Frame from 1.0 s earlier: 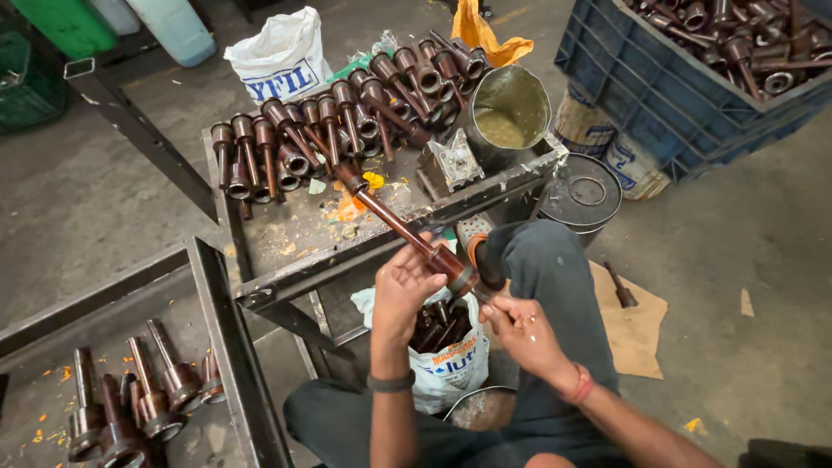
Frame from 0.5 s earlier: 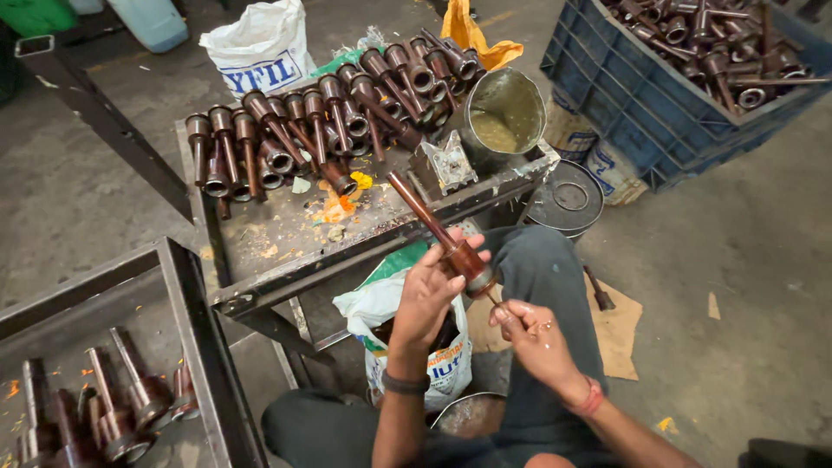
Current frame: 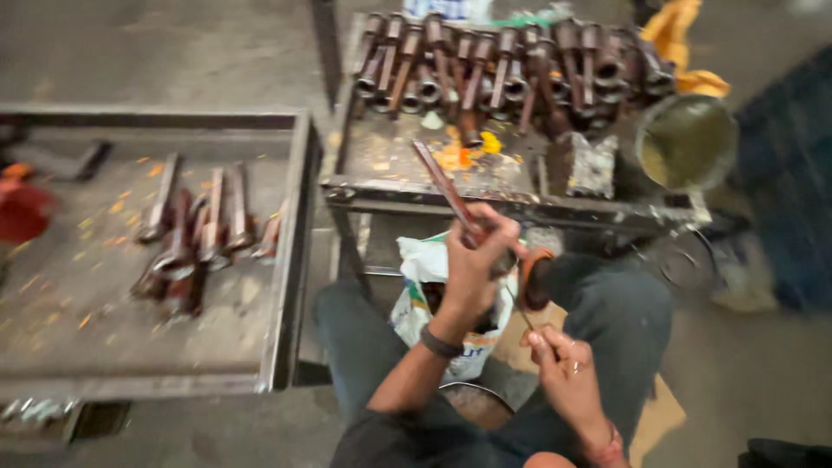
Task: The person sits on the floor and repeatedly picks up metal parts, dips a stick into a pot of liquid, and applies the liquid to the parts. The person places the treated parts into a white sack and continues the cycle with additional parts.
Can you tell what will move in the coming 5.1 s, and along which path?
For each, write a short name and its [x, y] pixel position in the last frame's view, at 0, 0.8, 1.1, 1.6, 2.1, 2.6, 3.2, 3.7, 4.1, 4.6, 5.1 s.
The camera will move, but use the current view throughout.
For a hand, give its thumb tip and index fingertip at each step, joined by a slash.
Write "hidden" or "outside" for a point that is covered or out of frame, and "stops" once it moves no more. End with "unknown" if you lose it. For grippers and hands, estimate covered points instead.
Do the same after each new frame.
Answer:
brown metal tube with wide socket: [462, 208] [240, 196] [256, 207] stops
thin coated applicator stick: [521, 313] [452, 149] [460, 157] [481, 127] [503, 106] [490, 112] [730, 161] [704, 156] [698, 170] [718, 190] [659, 229]
brown metal tube with wide socket: [468, 120] [468, 120] [468, 120] [468, 120] [459, 131] [437, 157] [440, 210] [447, 220] [439, 217] [432, 197] [441, 193]
left hand: [512, 230]/[498, 220] [249, 213]/[216, 186] [262, 220]/[235, 205] [402, 135]/[388, 120] [468, 124]/[459, 132] [466, 174]/[458, 149] [459, 224]/[457, 210] [466, 233]/[464, 220] [454, 231]/[456, 219] [440, 200]/[452, 194] [442, 199]/[456, 190]
right hand: [533, 334]/[526, 343] [499, 204]/[496, 209] [513, 217]/[505, 222] [522, 200]/[518, 210] [534, 190]/[532, 199] [524, 190]/[521, 193] [771, 272]/[779, 250] [726, 185]/[724, 186] [718, 209]/[709, 196] [753, 271]/[744, 264] [710, 323]/[705, 314]

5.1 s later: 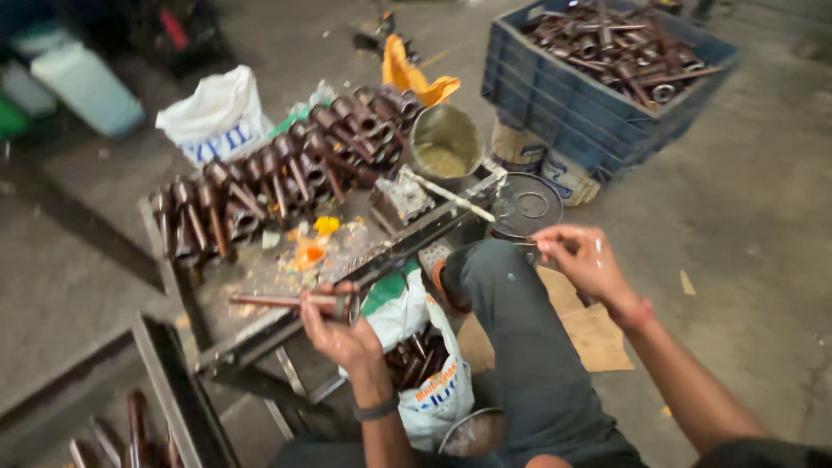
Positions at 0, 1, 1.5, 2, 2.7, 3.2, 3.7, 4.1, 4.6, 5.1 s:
thin coated applicator stick: [471, 208] [422, 324] [419, 321] [442, 313] [440, 325] [447, 320] [430, 318] [402, 351] [375, 365] [382, 362]
brown metal tube with wide socket: [299, 303] [308, 296] [318, 290] [367, 269] [364, 292] [365, 286] [345, 299] [290, 341] outside outside
left hand: [303, 307]/[310, 291] [301, 305]/[316, 286] [334, 293]/[334, 280] [415, 301]/[384, 258] [417, 286]/[405, 277] [417, 282]/[404, 273] [389, 285]/[375, 276] [340, 345]/[314, 324] outside outside
right hand: [545, 245]/[539, 241] [498, 340]/[492, 351] [492, 345]/[477, 333] [467, 327]/[460, 329] [475, 336]/[469, 333] [477, 331]/[469, 329] [469, 328]/[462, 325] [451, 352]/[444, 349] [446, 371]/[438, 374] [449, 369]/[442, 372]

